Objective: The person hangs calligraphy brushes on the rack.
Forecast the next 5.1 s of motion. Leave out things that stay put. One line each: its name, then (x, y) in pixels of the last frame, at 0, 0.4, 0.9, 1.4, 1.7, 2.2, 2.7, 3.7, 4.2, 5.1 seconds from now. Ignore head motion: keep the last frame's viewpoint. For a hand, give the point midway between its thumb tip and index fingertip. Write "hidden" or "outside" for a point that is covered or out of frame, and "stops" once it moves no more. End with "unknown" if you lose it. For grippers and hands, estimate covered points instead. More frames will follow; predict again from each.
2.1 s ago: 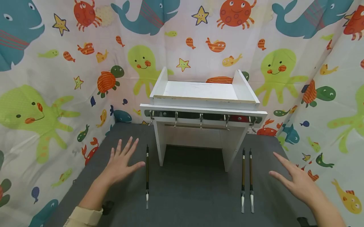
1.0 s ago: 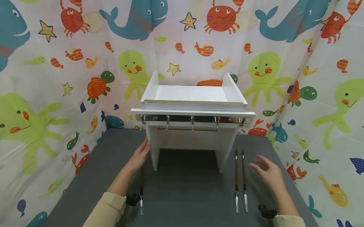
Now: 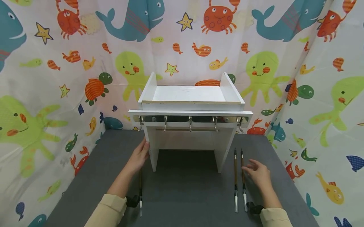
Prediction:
brown calligraphy brush with white tip: (243, 180) (243, 180) (245, 179) (248, 175) (250, 170) (252, 164) (254, 159) (233, 165) (221, 167) (215, 165)
right hand: (246, 163) (245, 166) (246, 168) (249, 166) (250, 161) (251, 154) (253, 153) (230, 161) (218, 166) (213, 162)

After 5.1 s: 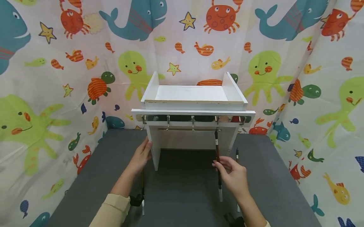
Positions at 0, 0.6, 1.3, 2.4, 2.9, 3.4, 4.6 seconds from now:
brown calligraphy brush with white tip: (218, 164) (213, 149) stops
brown calligraphy brush with white tip: (238, 180) (238, 180) (238, 180) (240, 179) (244, 173) (245, 163) (240, 159)
right hand: (216, 161) (230, 155) (240, 159) (243, 168) (243, 164) (243, 154) (236, 154)

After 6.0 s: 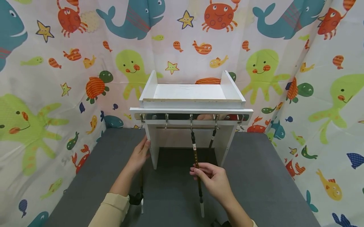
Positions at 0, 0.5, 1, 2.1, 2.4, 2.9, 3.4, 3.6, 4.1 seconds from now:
brown calligraphy brush with white tip: (197, 170) (195, 168) (192, 163) (185, 145) stops
brown calligraphy brush with white tip: (142, 181) (142, 181) (142, 181) (142, 181) (142, 181) (141, 179) (136, 176) (136, 176) (136, 171)
right hand: (195, 167) (193, 165) (191, 163) (233, 138) (229, 139) stops

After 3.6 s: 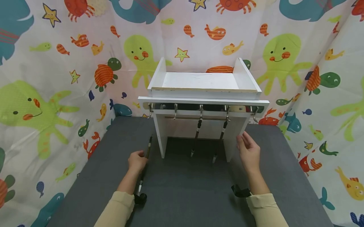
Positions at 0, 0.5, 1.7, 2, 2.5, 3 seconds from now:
brown calligraphy brush with white tip: (144, 165) (144, 161) (154, 155) (168, 158) (169, 156) (172, 153)
left hand: (147, 155) (147, 154) (160, 154) (173, 155) (175, 153) (178, 151)

